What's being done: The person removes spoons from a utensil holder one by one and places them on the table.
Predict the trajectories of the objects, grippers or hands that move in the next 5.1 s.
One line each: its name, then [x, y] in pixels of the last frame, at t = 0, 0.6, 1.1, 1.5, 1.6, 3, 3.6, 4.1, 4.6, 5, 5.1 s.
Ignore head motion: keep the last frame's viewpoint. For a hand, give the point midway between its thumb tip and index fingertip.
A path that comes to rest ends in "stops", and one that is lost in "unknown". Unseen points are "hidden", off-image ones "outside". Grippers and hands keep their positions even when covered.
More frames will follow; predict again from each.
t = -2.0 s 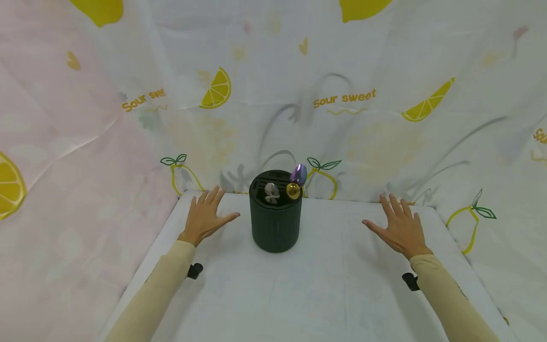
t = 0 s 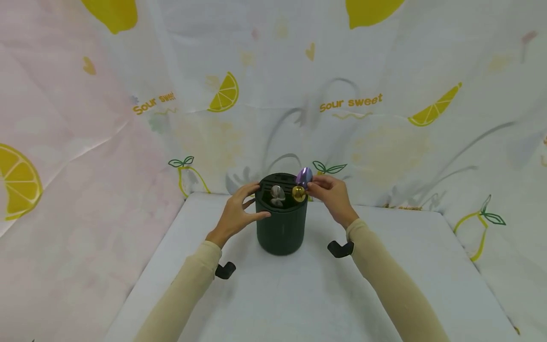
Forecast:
iridescent spoon with ornate handle: [303, 180] [303, 173] [315, 152] [340, 154] [341, 164] [320, 240] [318, 245] stops
right hand: [304, 183] [304, 172] [331, 133] [357, 130] [356, 137] [325, 217] [322, 224] [321, 225] [332, 228] [341, 218] [342, 215]

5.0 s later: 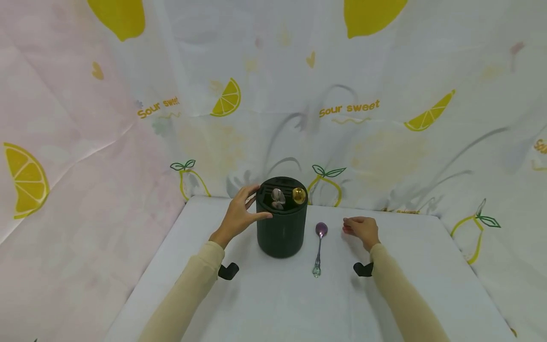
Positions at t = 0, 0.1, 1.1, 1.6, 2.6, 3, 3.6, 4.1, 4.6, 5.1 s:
gold spoon: [298, 196] [298, 196] [298, 196] [298, 195] [300, 185] [305, 175] [322, 169] [337, 194] [348, 213] [346, 229]
right hand: [341, 221] [341, 218] [311, 195] [298, 197] [301, 185] [313, 162] [337, 148] [349, 167] [357, 185] [354, 201]

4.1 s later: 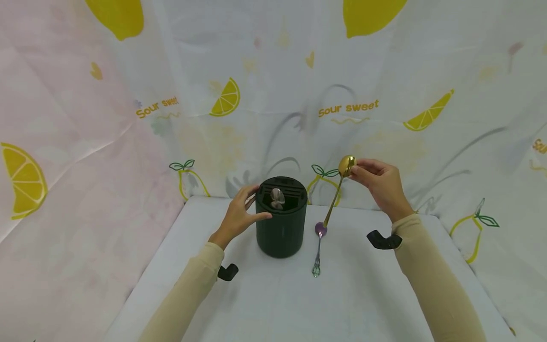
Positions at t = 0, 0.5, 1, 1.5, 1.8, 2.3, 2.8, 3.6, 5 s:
gold spoon: [336, 194] [347, 212] [345, 228] [339, 241] [338, 245] [337, 247] [336, 249] [336, 250] [337, 258]
right hand: [349, 167] [356, 185] [354, 201] [346, 213] [344, 218] [341, 222] [338, 225] [337, 228] [352, 221]

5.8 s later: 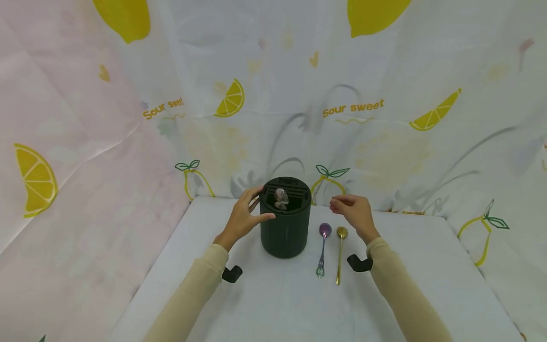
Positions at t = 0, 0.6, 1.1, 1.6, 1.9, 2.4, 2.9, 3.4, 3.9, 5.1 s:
silver spoon with black patterned handle: [281, 195] [281, 195] [281, 195] [280, 195] [280, 195] [282, 194] [285, 186] [295, 178] [316, 162] [355, 205]
right hand: [327, 200] [300, 201] [284, 200] [281, 200] [280, 199] [282, 196] [288, 184] [299, 166] [331, 145] [367, 176]

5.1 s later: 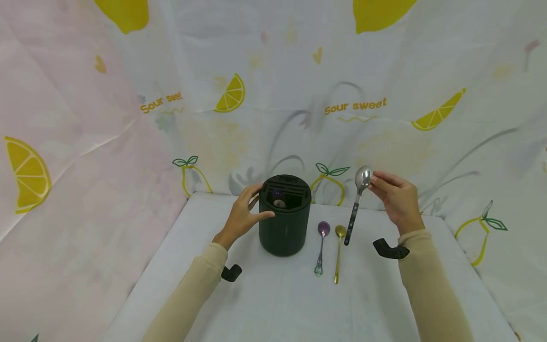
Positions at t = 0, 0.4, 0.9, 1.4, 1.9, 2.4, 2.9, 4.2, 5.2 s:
silver spoon with black patterned handle: [356, 204] [358, 220] [358, 239] [356, 246] [356, 251] [356, 253] [355, 254] [355, 273] [355, 273]
right hand: [369, 176] [370, 193] [368, 212] [367, 221] [365, 228] [363, 229] [359, 231] [376, 236] [325, 195]

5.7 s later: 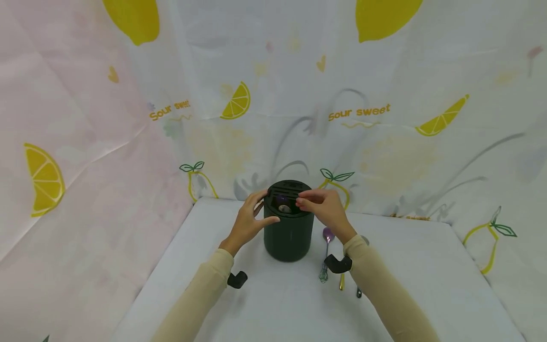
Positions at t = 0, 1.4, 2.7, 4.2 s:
dark purple spoon: [282, 199] [284, 195] [311, 169] [361, 209]
right hand: [295, 199] [283, 196] [319, 154] [374, 179]

